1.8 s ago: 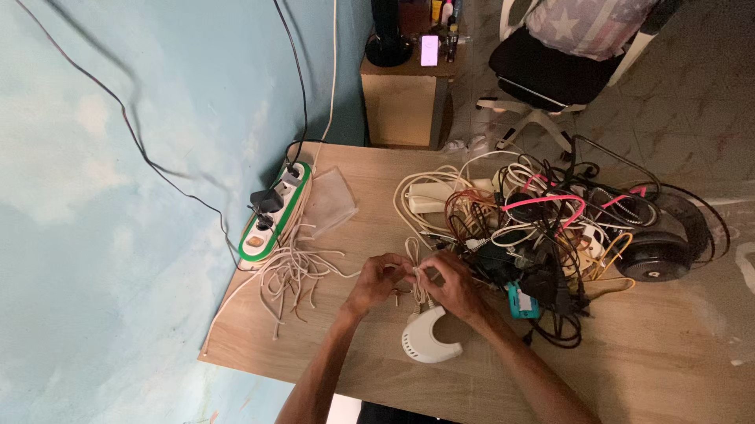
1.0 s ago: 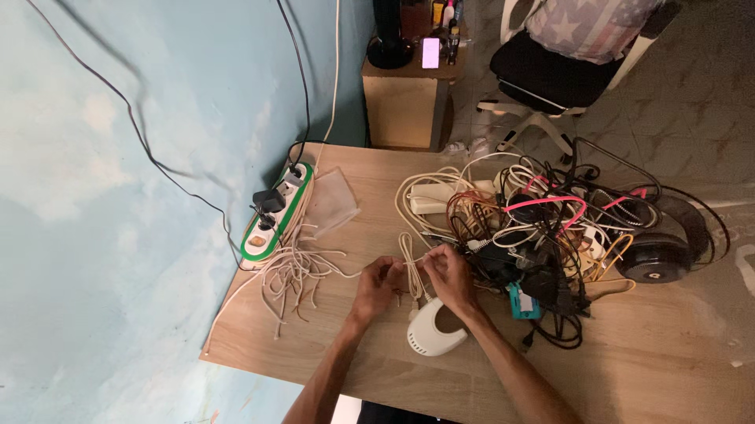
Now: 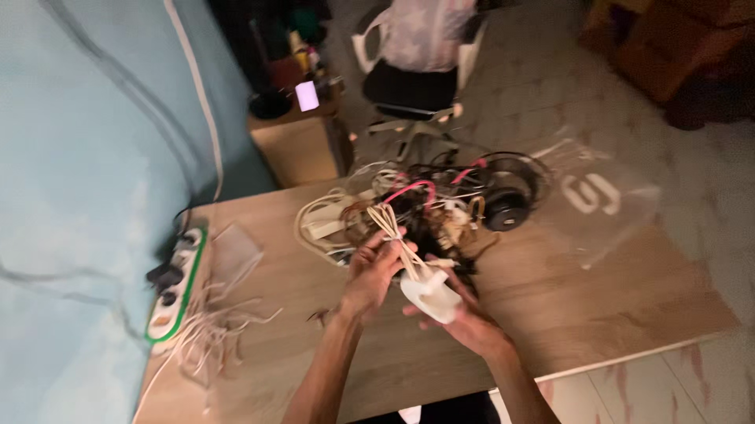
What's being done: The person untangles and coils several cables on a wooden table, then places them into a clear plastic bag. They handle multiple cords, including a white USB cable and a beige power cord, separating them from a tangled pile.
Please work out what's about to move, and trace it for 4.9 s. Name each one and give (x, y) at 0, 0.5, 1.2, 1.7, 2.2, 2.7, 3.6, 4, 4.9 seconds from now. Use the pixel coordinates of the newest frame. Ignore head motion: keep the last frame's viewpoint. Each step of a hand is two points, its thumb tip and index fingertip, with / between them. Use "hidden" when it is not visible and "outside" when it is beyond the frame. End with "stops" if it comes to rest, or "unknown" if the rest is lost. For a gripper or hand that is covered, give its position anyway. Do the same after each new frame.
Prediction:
white U-shaped device with bundled cord: (429, 293) (584, 262) (638, 261) (668, 269) (726, 280) outside outside (668, 194) (576, 271)
large clear zip bag with white logo: (590, 198) (590, 198) (590, 198) (590, 198) (579, 203) (594, 196) (613, 231) (585, 214) (588, 220)
left hand: (396, 242)/(404, 230) (496, 252)/(505, 245) (596, 280)/(592, 262) (604, 281)/(604, 256) (597, 257)/(597, 245) (600, 220)/(602, 223) (619, 156)/(662, 140) (607, 150)/(649, 135) (596, 139)/(651, 132)
right hand: (452, 309)/(427, 266) (557, 273)/(589, 246) (666, 281)/(641, 264) (693, 294)/(678, 270) (750, 305)/(728, 281) outside outside (662, 211)/(647, 166) (577, 238)/(588, 244)

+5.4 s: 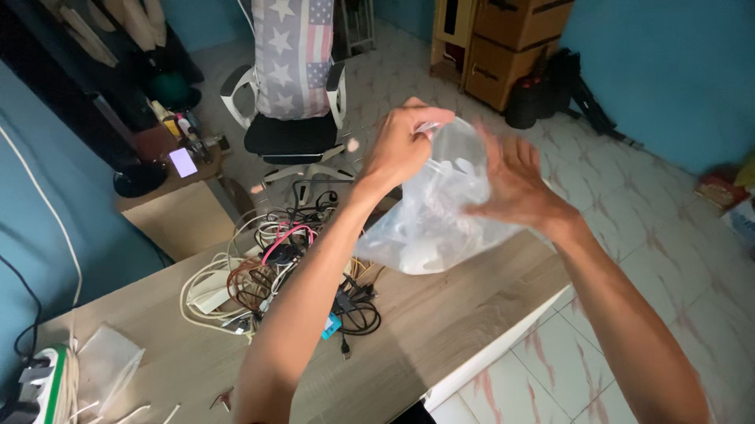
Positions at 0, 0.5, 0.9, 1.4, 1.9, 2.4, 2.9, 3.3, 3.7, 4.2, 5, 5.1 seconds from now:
white U-shaped device with bundled cord: (425, 253) (492, 190) (453, 196) (465, 211) (444, 176) (425, 159) (413, 177) stops
large clear zip bag with white logo: (439, 206) (475, 157) (485, 215) (500, 268) (470, 219) (455, 194) (447, 205) stops
small circuit board: hidden hidden hidden hidden hidden hidden (266, 332) (266, 332) (242, 329) (202, 325) (230, 278) (231, 277)
left hand: (420, 136)/(448, 119) (426, 129)/(450, 89) (485, 247)/(495, 227) (442, 249)/(442, 238) (402, 226)/(409, 205) (411, 222)/(416, 198) (342, 265)/(345, 246) (217, 319)/(222, 305) (255, 339)/(257, 329) (180, 330)/(179, 324) (204, 287)/(210, 283) (210, 287)/(216, 281)
right hand: (459, 213)/(475, 119) (518, 119)/(523, 113) (548, 233)/(529, 208) (480, 256)/(476, 230) (431, 211)/(437, 184) (417, 196)/(420, 170) (338, 209)/(336, 205) (268, 300)/(269, 296) (257, 330)/(256, 327) (211, 330)/(215, 319) (245, 289)/(239, 287) (245, 287)/(238, 286)

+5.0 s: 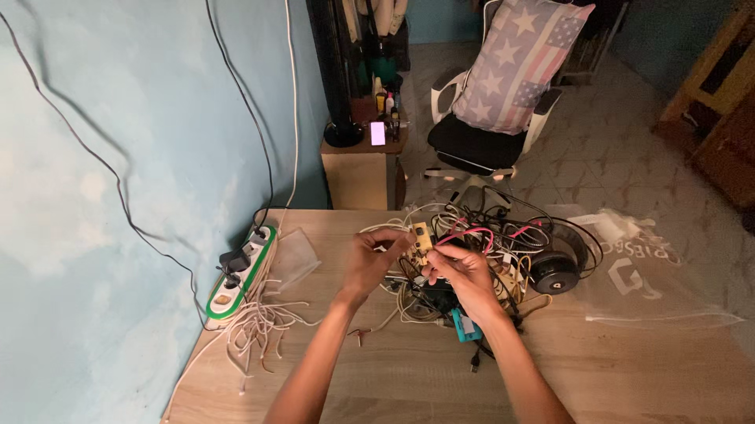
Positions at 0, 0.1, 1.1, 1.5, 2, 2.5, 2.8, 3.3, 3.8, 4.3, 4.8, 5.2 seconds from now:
small circuit board: (422, 241) (423, 241) (423, 241) (424, 241) (422, 246) (419, 250) (415, 252) (403, 253) (388, 255) (399, 250) (411, 254) (428, 228)
small clear zip bag: (293, 257) (293, 257) (293, 257) (293, 257) (293, 257) (293, 257) (293, 257) (293, 257) (293, 257) (301, 248) (318, 220) (380, 241)
left hand: (410, 240)/(412, 239) (413, 242)/(416, 239) (409, 249)/(411, 245) (414, 252)/(412, 247) (418, 263)/(413, 260) (413, 262)/(415, 242) (409, 255)/(412, 253) (396, 249)/(399, 250) (379, 250)/(381, 248) (300, 268)/(297, 270) (299, 219)/(296, 216) (349, 242)/(362, 222)
right hand: (432, 256)/(425, 252) (433, 255)/(425, 251) (423, 255)/(417, 250) (425, 256)/(419, 253) (427, 260)/(420, 254) (422, 269)/(419, 263) (419, 269)/(415, 260) (407, 272)/(405, 260) (400, 268)/(397, 258) (413, 266)/(411, 256) (428, 265)/(425, 257) (450, 233)/(446, 221)

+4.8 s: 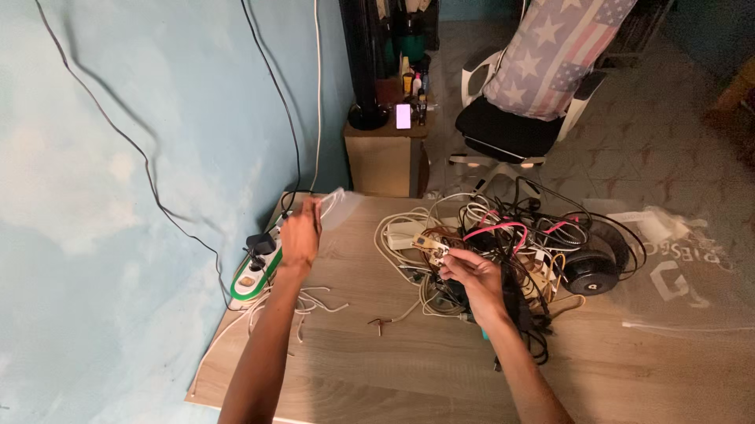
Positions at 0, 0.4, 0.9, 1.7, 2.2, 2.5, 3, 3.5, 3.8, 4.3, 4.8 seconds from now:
small circuit board: (431, 247) (451, 222) (424, 227) (432, 248) (437, 259) (424, 236) (412, 225) (416, 258) (414, 261) (361, 241) (320, 225)
small clear zip bag: (336, 208) (399, 235) (451, 278) (451, 280) (442, 240) (431, 213) (419, 199) (419, 236) (408, 235) (356, 186) (335, 233)
left hand: (317, 207)/(314, 205) (367, 233)/(381, 214) (412, 252)/(413, 242) (420, 266)/(430, 245) (401, 248)/(424, 206) (373, 224)/(392, 202) (361, 220)/(374, 192) (366, 240)/(386, 222) (364, 234)/(379, 215) (327, 195)/(330, 187) (343, 262)/(330, 258)
right hand: (448, 260)/(446, 251) (474, 229)/(471, 216) (441, 222)/(431, 215) (439, 252)/(426, 248) (457, 229)/(453, 201) (475, 219)/(469, 216) (450, 236)/(443, 237) (459, 233)/(453, 228) (448, 235)/(443, 233) (427, 239)/(424, 227) (459, 255)/(445, 237)

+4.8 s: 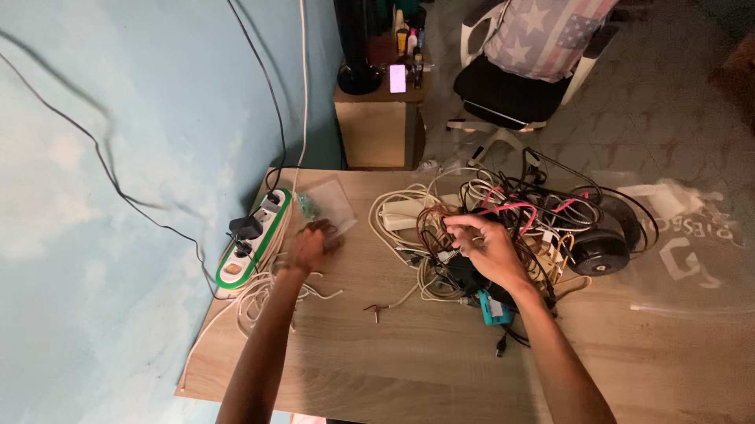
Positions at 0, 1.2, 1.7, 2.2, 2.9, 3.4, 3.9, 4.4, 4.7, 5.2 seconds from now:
pink-red flat cable: (512, 206) (512, 206) (512, 206) (512, 206) (498, 231) (448, 260) (461, 258) (425, 269) (414, 262) (444, 221)
tangled bunch of cables and black adapters: (499, 247) (498, 242) (499, 253) (487, 252) (488, 250) (482, 247) (486, 250) (482, 248) stops
left hand: (336, 244)/(322, 240) (496, 273)/(494, 248) (445, 274)/(454, 249) (410, 279)/(422, 255) (464, 236)/(474, 213) (407, 251)/(418, 249) (443, 261)/(454, 249) (408, 259)/(416, 252) (395, 257)/(404, 250) (439, 273)/(427, 248)
right hand: (461, 241)/(446, 221) (537, 314)/(543, 289) (531, 291)/(533, 275) (503, 301)/(505, 289) (517, 233)/(509, 201) (476, 234)/(471, 225) (497, 250)/(494, 238) (489, 262)/(489, 247) (470, 261)/(466, 251) (467, 276)/(486, 274)

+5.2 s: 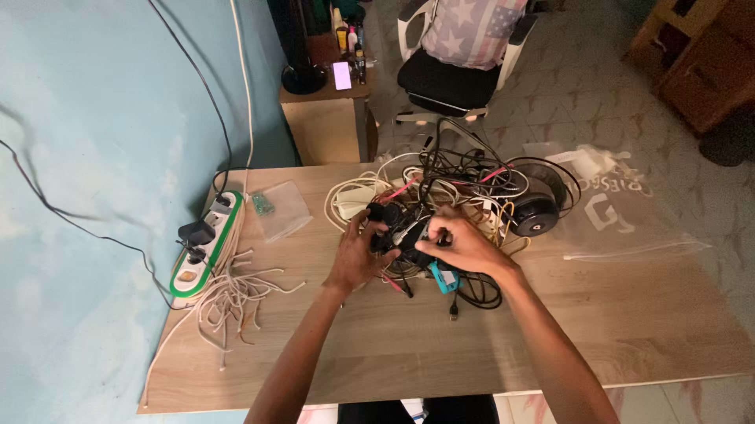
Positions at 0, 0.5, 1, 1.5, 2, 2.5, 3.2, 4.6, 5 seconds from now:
teal device with white cable: (445, 276) (445, 276) (440, 274) (446, 280) (419, 314) (381, 343) (362, 354) (351, 358) (353, 361)
pink-red flat cable: (389, 198) (361, 222) (356, 231) stops
left hand: (395, 251)/(381, 228) (348, 240)/(352, 233) (346, 248)/(353, 238) (413, 265)/(417, 255) (425, 304)/(432, 287) (389, 331)/(394, 321) (402, 325)/(407, 326) (408, 322)/(409, 320) (413, 256)/(429, 271)
right hand: (419, 249)/(436, 245) (454, 250)/(452, 243) (435, 285)/(454, 292) (440, 292)/(458, 288) (430, 320)/(444, 315) (430, 280)/(419, 284) (443, 278)/(435, 281) (451, 237)/(433, 236) (440, 258)/(425, 258)

